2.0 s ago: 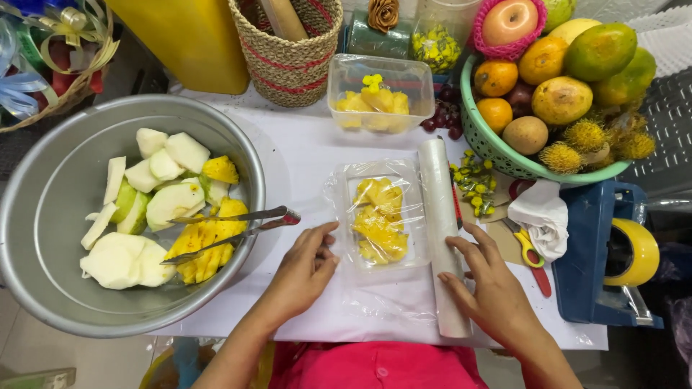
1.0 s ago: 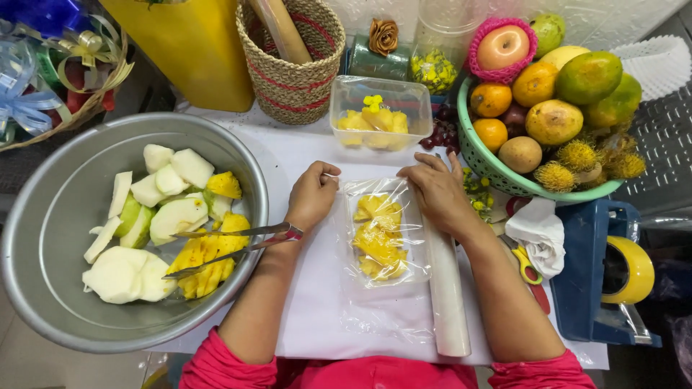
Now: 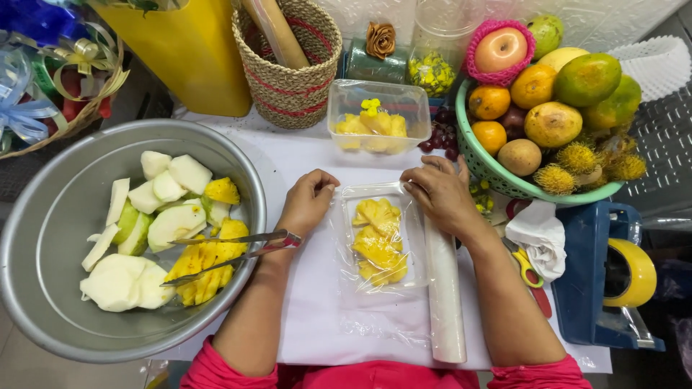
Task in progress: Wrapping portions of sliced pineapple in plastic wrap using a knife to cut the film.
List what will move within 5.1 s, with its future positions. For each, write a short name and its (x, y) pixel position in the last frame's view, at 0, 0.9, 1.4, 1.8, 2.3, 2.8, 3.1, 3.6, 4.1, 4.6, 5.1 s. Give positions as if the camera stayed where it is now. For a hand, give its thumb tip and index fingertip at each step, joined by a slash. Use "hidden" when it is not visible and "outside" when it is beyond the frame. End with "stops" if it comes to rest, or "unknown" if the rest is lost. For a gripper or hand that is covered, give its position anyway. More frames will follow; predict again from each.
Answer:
strip of clear tape: hidden hidden hidden hidden hidden hidden hidden (629, 314) (641, 315) (647, 333) (639, 330)
left hand: (329, 188)/(337, 185) (340, 188)/(351, 184) (341, 191)/(348, 189) (343, 198)/(346, 191) stops
right hand: (407, 185)/(402, 180) (406, 188)/(410, 187) (410, 189)/(410, 180) (414, 282)/(414, 228) (410, 309)/(415, 255) (418, 322)/(419, 261) (500, 325)/(506, 283) (648, 327)/(641, 326) (653, 322)/(652, 324) (657, 344)/(656, 349) (643, 343)/(639, 351)

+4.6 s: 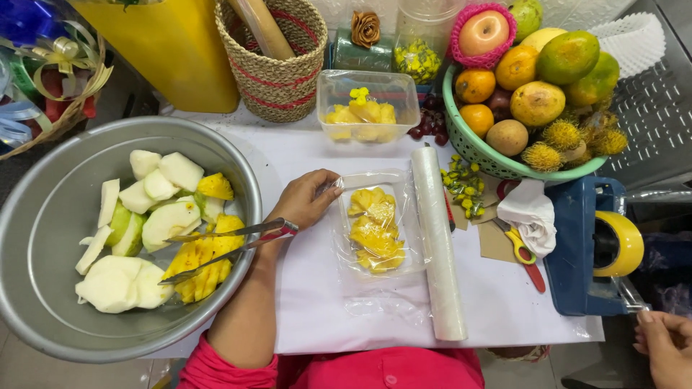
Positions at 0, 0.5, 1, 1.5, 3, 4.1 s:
strip of clear tape: (634, 300) (627, 297) (628, 300) (629, 300) (624, 302) (429, 159)
right hand: (644, 310)/(643, 315) (631, 310)/(627, 318) (628, 309)/(626, 318) (630, 310)/(626, 322) (623, 304)/(626, 324) (443, 172)/(442, 141)

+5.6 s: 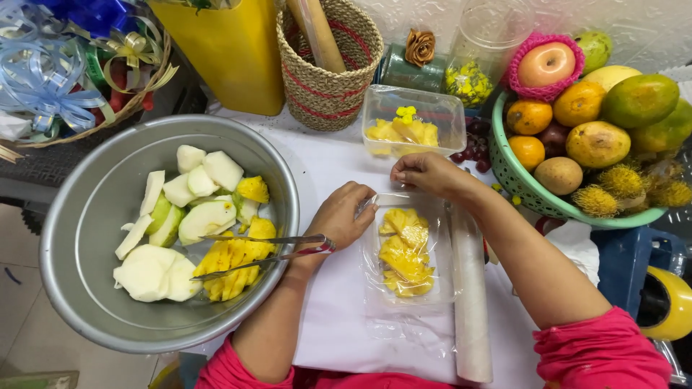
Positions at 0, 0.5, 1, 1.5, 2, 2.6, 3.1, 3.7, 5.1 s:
strip of clear tape: (394, 185) (387, 194) (391, 198) (391, 199) (395, 199) hidden hidden hidden hidden
left hand: (374, 205)/(375, 198) (374, 206)/(374, 199) (372, 209)/(375, 202) (369, 209)/(373, 203) (368, 207)/(371, 203) (368, 206)/(372, 201) (368, 197)/(371, 187) (374, 244)/(359, 213) (388, 280)/(376, 246)
right hand: (395, 176)/(393, 177) (393, 187)/(387, 189) (399, 194)/(392, 186) (398, 196)/(393, 199) (399, 194)/(396, 204) (409, 194)/(397, 193) (445, 217)/(439, 187) (465, 283)/(478, 227) (478, 278)/(491, 242)

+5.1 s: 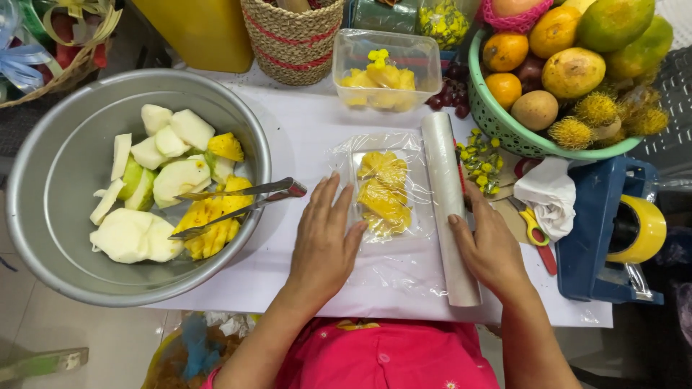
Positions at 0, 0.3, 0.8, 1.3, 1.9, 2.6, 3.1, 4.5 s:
roll of plastic wrap: (450, 209) (449, 209) (455, 207) (449, 207) (444, 205) (435, 208) stops
red utility knife: (463, 179) (463, 179) (463, 179) (463, 179) (463, 179) (459, 169) (485, 165) (429, 182)
left hand: (361, 221)/(349, 189) (386, 205)/(357, 163) (380, 204)/(356, 164) (374, 204)/(352, 166) unknown
right hand: (452, 215)/(466, 181) (448, 218)/(472, 176) (449, 220)/(467, 182) (443, 212)/(431, 201) (453, 211)/(440, 187) (464, 191)/(472, 177) (499, 204)/(498, 177) (447, 206)/(441, 195)

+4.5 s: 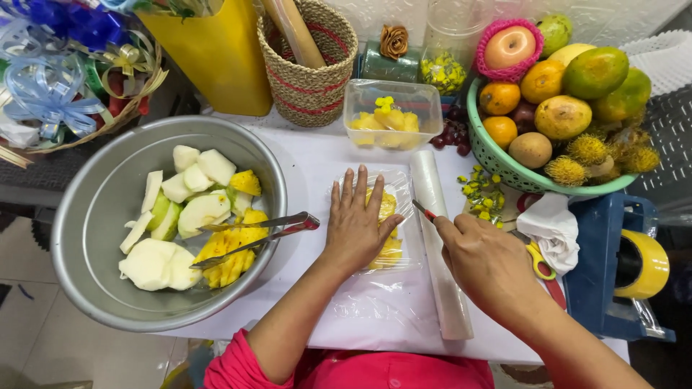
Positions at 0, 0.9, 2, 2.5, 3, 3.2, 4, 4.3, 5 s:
red utility knife: (431, 217) (429, 215) (437, 217) (436, 213) (434, 213) (430, 212) (427, 214) (428, 219) (441, 263)
left hand: (402, 214)/(382, 179) (400, 215)/(380, 177) (411, 190)/(414, 187) (416, 199)/(419, 181) (422, 205)/(431, 187) stops
right hand: (452, 238)/(445, 229) (456, 237)/(446, 233) (464, 239)/(457, 228) (465, 239)/(454, 225) (464, 238)/(454, 228) (455, 236)/(450, 232) (443, 237)/(445, 233) (449, 248)/(444, 239) (477, 301)/(457, 274)

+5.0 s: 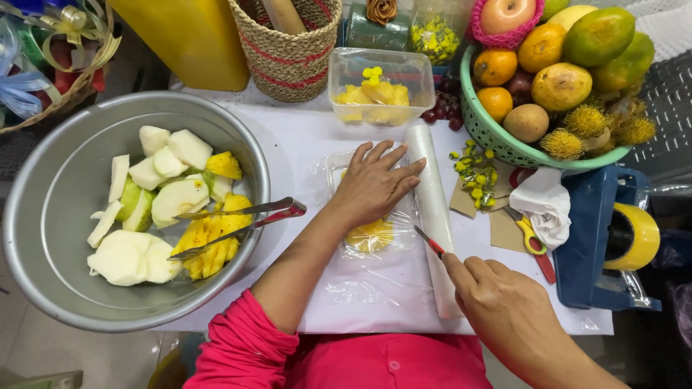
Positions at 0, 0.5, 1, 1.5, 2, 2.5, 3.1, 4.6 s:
red utility knife: (436, 247) (479, 265) (462, 162) (440, 167) (427, 167) (424, 148) (414, 130) (450, 94)
left hand: (416, 181)/(423, 164) (418, 182)/(425, 161) (426, 192)/(416, 160) (425, 240)/(430, 189) (428, 242)/(430, 193) (426, 241)/(430, 193) stops
right hand: (471, 282)/(450, 255) (511, 297)/(486, 266) (499, 179)/(480, 162) (463, 169)/(457, 163) (450, 165)/(447, 164) (433, 135)/(433, 138) (420, 120)/(424, 118) (477, 101)/(481, 101)

